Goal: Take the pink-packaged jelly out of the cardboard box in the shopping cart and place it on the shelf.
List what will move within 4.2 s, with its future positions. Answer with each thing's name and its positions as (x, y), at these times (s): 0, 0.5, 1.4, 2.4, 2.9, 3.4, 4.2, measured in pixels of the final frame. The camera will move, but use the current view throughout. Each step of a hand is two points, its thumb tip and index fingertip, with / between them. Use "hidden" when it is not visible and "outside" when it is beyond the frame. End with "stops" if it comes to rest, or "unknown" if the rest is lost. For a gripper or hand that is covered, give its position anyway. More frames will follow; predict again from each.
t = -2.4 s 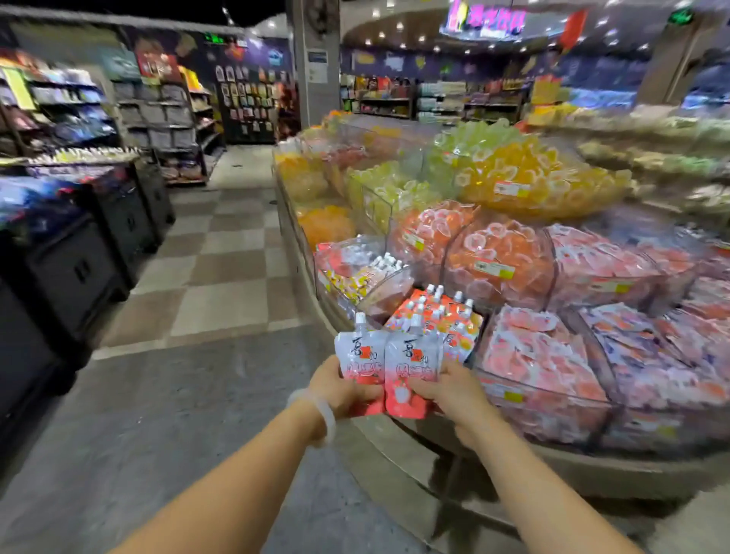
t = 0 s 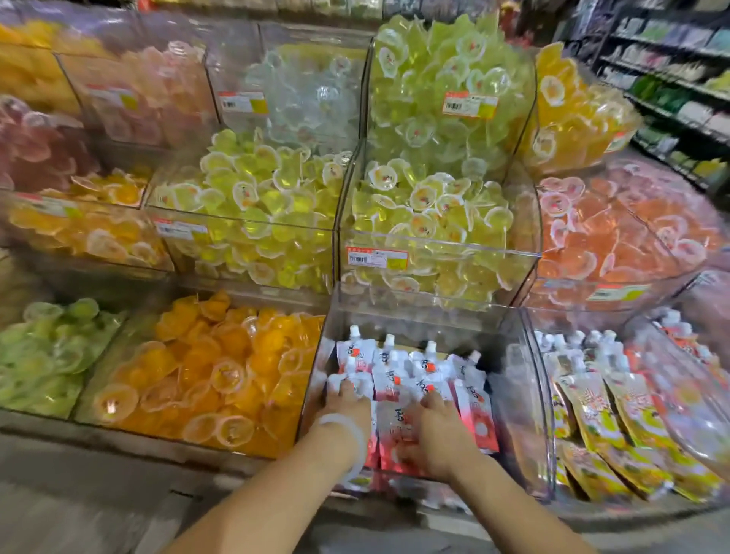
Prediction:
pink and white jelly pouch: (351, 414) (356, 442) hidden hidden hidden hidden hidden
left hand: (346, 420)/(353, 387) (345, 431)/(353, 413) outside outside outside outside outside
right hand: (401, 445)/(406, 406) (416, 428)/(424, 399) outside outside outside outside outside

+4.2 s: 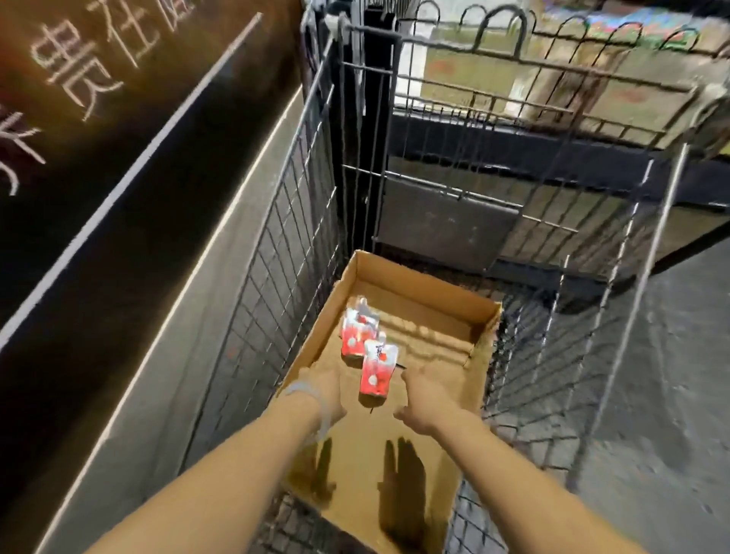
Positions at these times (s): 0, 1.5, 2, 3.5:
pink and white jelly pouch: (358, 332) (331, 369) outside hidden
pink and white jelly pouch: (378, 369) (389, 364) outside hidden
left hand: (345, 406)/(334, 371) (348, 395)/(342, 375) outside unknown
right hand: (398, 407)/(401, 382) (385, 387)/(388, 358) outside unknown

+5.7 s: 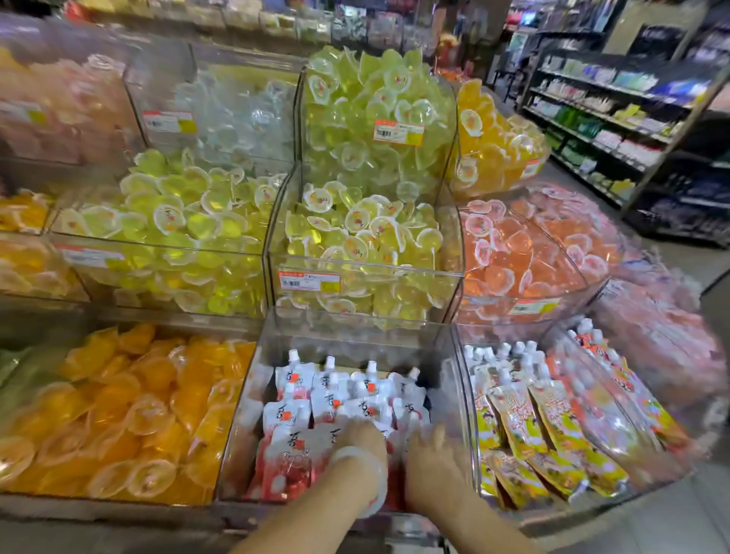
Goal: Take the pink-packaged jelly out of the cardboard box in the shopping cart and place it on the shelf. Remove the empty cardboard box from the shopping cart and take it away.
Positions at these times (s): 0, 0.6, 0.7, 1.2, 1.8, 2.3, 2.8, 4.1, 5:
pink and white jelly pouch: (386, 451) (391, 469) (392, 468) (378, 466) hidden hidden hidden hidden hidden
pink and white jelly pouch: (413, 441) (421, 444) (422, 445) (429, 447) hidden hidden hidden hidden hidden
left hand: (365, 464)/(358, 422) (360, 487)/(377, 421) (368, 489)/(376, 421) (361, 486)/(364, 442) (523, 468)/(510, 407) outside outside outside outside
right hand: (404, 482)/(429, 450) (423, 468)/(416, 430) (428, 473)/(415, 427) (386, 484)/(380, 445) (540, 457)/(540, 418) outside outside outside outside

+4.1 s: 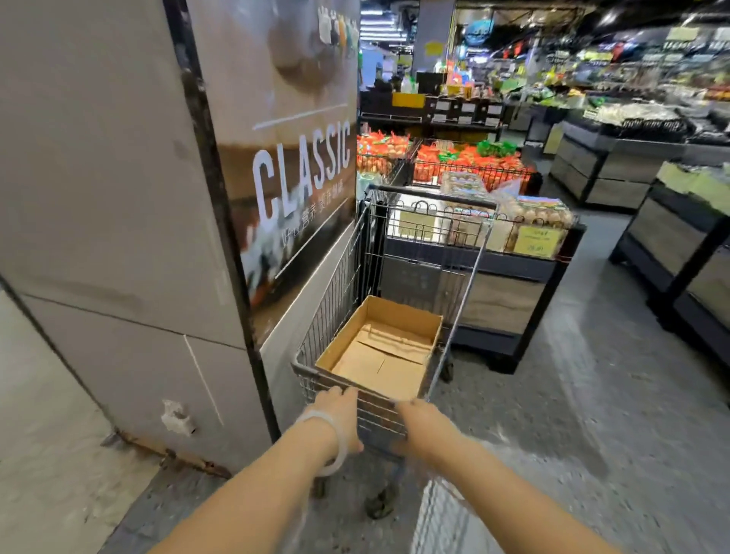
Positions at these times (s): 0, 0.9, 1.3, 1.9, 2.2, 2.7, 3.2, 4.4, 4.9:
open cardboard box: (382, 353) (382, 353) (382, 353) (386, 321) (397, 277) (486, 280) outside hidden hidden
left hand: (364, 443)/(353, 393) (360, 327)/(355, 315) (358, 338)/(342, 318) (347, 304)/(351, 287) (355, 265)/(365, 247) (428, 253)/(451, 226) outside unknown
right hand: (393, 444)/(395, 413) (402, 335)/(409, 332) (417, 341)/(437, 350) (430, 324)/(439, 313) (446, 276)/(454, 264) (567, 318)/(589, 294) outside unknown

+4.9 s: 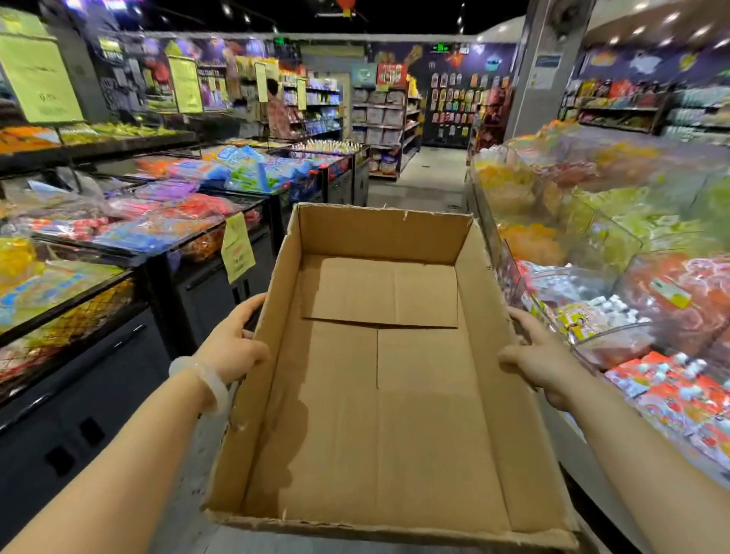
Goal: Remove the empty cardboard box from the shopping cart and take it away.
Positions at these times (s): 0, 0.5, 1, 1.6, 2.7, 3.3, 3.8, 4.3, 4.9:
open cardboard box: (382, 377) (374, 264) (389, 218) (390, 186) (409, 163) (427, 157) (433, 156) (447, 157) (463, 166)
left hand: (268, 352)/(272, 290) (312, 241)/(317, 213) (348, 198)/(352, 182) (361, 172)/(363, 161) (391, 152)/(392, 146) (412, 149)/(413, 144) (418, 149)/(420, 145) (435, 151)/(437, 148) (454, 161)/(456, 160)
right hand: (504, 362)/(490, 313) (442, 251)/(437, 229) (433, 204)/(434, 192) (421, 176)/(423, 169) (430, 156)/(432, 152) (447, 152)/(447, 148) (450, 152)/(451, 150) (460, 153)/(463, 153) (474, 167)/(478, 165)

